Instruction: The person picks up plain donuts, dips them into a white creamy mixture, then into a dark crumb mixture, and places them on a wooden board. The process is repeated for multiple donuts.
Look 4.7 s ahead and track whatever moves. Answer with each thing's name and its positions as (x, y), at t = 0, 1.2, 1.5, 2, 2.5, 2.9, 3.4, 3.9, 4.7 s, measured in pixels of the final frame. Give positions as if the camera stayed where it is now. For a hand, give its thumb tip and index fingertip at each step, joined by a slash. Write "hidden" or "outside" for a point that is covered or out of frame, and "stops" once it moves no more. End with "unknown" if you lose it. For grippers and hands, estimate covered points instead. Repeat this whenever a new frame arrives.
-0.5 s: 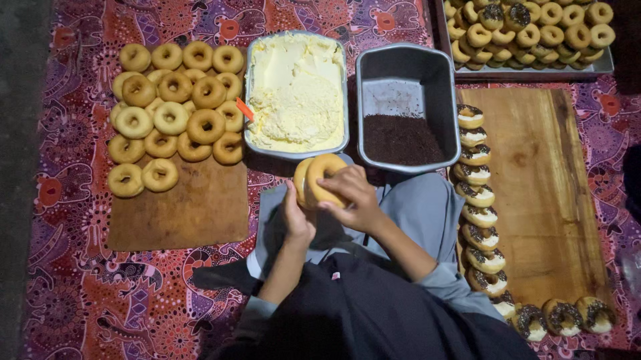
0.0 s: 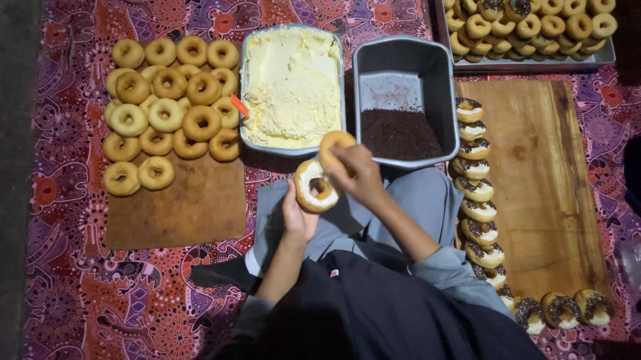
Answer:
cream-topped ring donut: (337, 152) (389, 148) (427, 149) (399, 127) (415, 145) (475, 106) (459, 99) stops
cream-topped ring donut: (316, 186) (345, 201) (344, 197) (345, 197) (346, 196) (345, 201) (348, 195) (391, 141) (489, 209)
left hand: (289, 183)/(309, 170) (324, 192)/(343, 190) (323, 187)/(343, 186) (323, 186)/(343, 186) (325, 186)/(346, 186) (324, 190)/(344, 190) (328, 184)/(349, 184) (335, 181)/(347, 183) (335, 174)/(347, 173)
right hand: (326, 174)/(332, 151) (395, 165)/(393, 152) (452, 160)/(441, 150) (393, 139)/(395, 131) (438, 148)/(432, 142) (493, 115)/(498, 111) (478, 118)/(476, 114) (402, 138)/(397, 132) (515, 218)/(507, 207)

